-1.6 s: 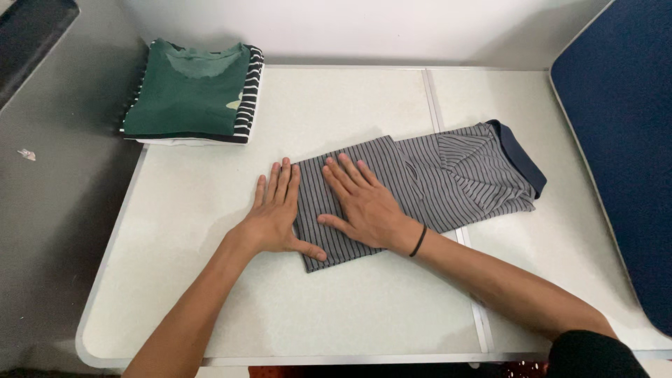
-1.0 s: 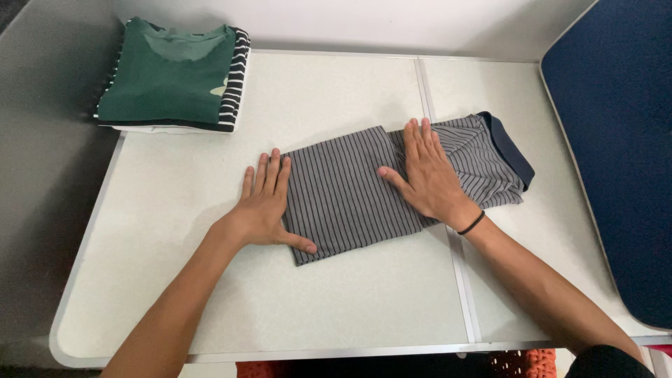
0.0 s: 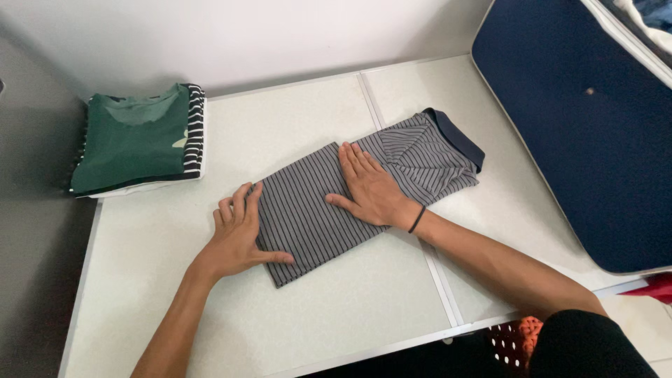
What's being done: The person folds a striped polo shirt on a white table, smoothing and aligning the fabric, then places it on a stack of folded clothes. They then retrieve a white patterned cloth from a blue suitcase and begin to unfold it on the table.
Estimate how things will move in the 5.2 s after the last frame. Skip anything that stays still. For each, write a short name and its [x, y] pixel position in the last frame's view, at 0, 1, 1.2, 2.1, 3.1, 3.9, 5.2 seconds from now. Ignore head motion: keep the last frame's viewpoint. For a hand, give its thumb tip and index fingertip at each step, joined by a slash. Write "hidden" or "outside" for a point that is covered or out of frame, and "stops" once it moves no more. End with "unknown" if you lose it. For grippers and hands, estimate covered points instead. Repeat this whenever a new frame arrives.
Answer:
gray striped polo shirt: [362, 192] [361, 193] [363, 194] [361, 200] [361, 198] [360, 196] [342, 217]
left hand: [293, 261]/[253, 191] [262, 206]/[257, 230] [260, 205]/[257, 230] [263, 209]/[251, 236] [263, 209]/[251, 238] [269, 209]/[251, 242] [280, 127]/[275, 156]
right hand: [328, 197]/[345, 147] [331, 195]/[354, 149] [335, 191]/[350, 150] [350, 175]/[352, 146] [361, 172]/[351, 168] [326, 204]/[327, 169] [330, 149]/[306, 143]

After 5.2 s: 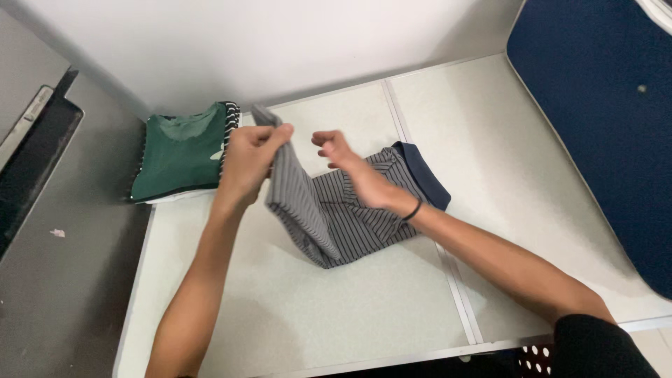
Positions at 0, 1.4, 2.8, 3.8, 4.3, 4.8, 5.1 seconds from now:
gray striped polo shirt: [346, 210] [370, 186] [373, 189] [367, 141] stops
left hand: [288, 125]/[286, 152] [355, 240]/[358, 231] [327, 149]/[321, 152] [373, 155]/[331, 115] [377, 156]/[331, 116] [370, 152]/[330, 116] [365, 145]/[330, 115]
right hand: [334, 144]/[317, 138] [434, 218]/[426, 209] [372, 144]/[382, 130] [354, 127]/[370, 95] [363, 116]/[404, 82] [359, 122]/[383, 91] [371, 113]/[399, 83]

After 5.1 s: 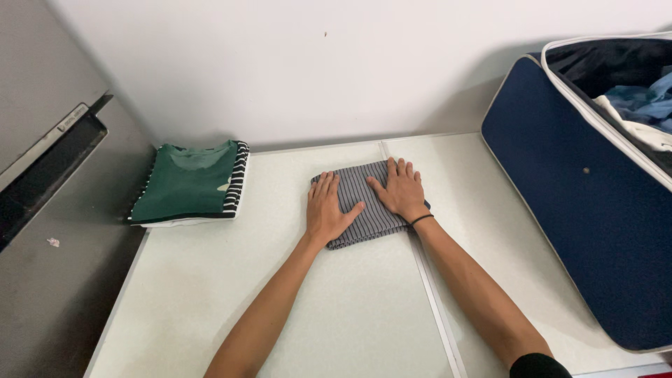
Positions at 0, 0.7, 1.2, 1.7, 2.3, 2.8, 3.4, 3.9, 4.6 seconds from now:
gray striped polo shirt: [366, 204] [366, 204] [366, 204] [366, 204] [366, 204] [366, 204] [366, 204] [360, 201] [353, 193]
left hand: [363, 205]/[334, 176] [377, 207]/[368, 185] [399, 233]/[369, 192] [398, 234]/[369, 193] [383, 226]/[385, 198] [381, 227]/[385, 197] [376, 231]/[385, 201] [378, 227]/[386, 200] [349, 201]/[346, 197]
right hand: [369, 179]/[393, 157] [370, 175]/[394, 154] [367, 180]/[374, 158] [370, 178]/[390, 157] [382, 169]/[373, 163] [383, 168]/[374, 160] [384, 169]/[378, 159] [386, 159]/[381, 163] [398, 191]/[379, 160]

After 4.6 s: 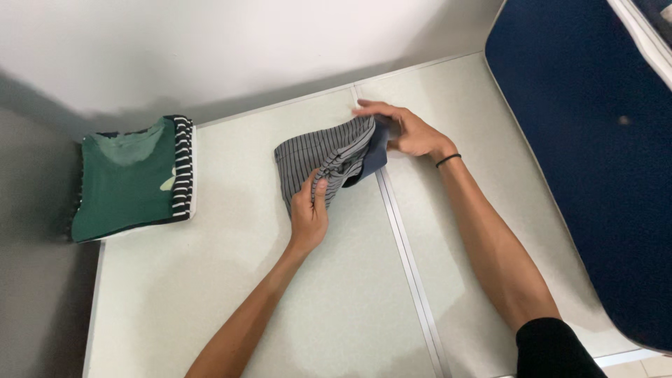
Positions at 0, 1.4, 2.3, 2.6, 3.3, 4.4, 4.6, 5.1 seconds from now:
gray striped polo shirt: [329, 163] [327, 171] [322, 176] stops
left hand: [322, 181]/[320, 170] [268, 162]/[296, 160] [264, 158]/[257, 159] [274, 165]/[256, 157] [275, 166]/[264, 163] [343, 129]/[353, 125] [342, 125]/[351, 122] [354, 120]/[360, 111]
right hand: [383, 156]/[355, 119] [347, 128]/[345, 116] [349, 129]/[358, 145] [358, 174]/[375, 174] [366, 176]/[368, 173] [359, 165]/[364, 171] [360, 163]/[366, 164] [367, 161]/[371, 152]

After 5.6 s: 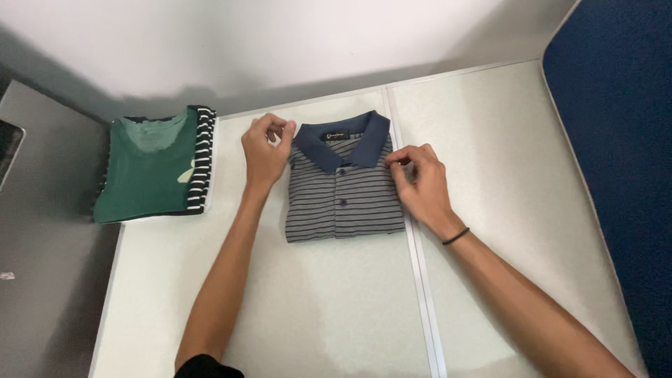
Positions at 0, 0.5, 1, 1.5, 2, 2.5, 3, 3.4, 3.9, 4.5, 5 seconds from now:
left hand: [292, 123]/[285, 129] [302, 142]/[290, 145] [293, 137]/[275, 135] [288, 139]/[266, 127] [291, 138]/[276, 139] [293, 150]/[282, 145] [282, 154]/[278, 136] [304, 147]/[293, 137] [301, 141]/[292, 136] [300, 138]/[283, 123] [317, 152]/[300, 132]
right hand: [394, 163]/[388, 159] [371, 117]/[378, 109] [369, 118]/[375, 117] [368, 118]/[383, 108] [366, 122]/[383, 107] [370, 137]/[380, 109] [366, 125]/[380, 108] [360, 135]/[373, 119] [362, 131]/[372, 120] [362, 123]/[371, 115] [353, 154]/[354, 138]

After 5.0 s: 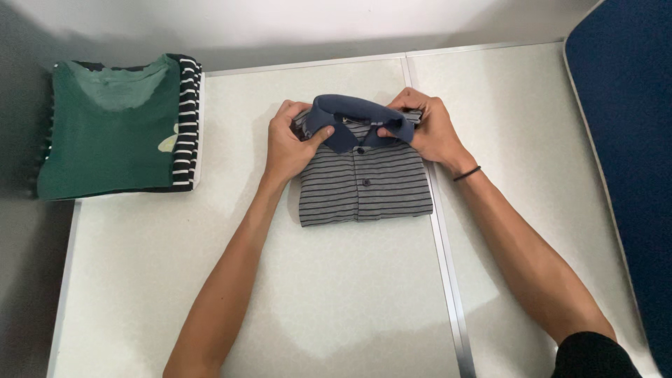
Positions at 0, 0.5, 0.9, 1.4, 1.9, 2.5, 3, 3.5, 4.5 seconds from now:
gray striped polo shirt: [363, 161] [367, 159] [361, 148] [369, 130] [368, 119] [364, 120] [363, 117] [359, 111] [311, 116]
left hand: [334, 131]/[316, 106] [337, 134]/[328, 118] [330, 122]/[321, 109] [329, 127]/[322, 99] [347, 148]/[325, 96] [349, 149]/[318, 95] [346, 148]/[315, 93] [340, 138]/[316, 89] [290, 149]/[261, 92]
right hand: [377, 136]/[379, 118] [386, 121]/[385, 103] [377, 139]/[383, 105] [386, 120]/[399, 89] [395, 103]/[414, 73] [382, 150]/[398, 63] [383, 131]/[418, 56] [385, 115]/[422, 43] [348, 106]/[367, 39]

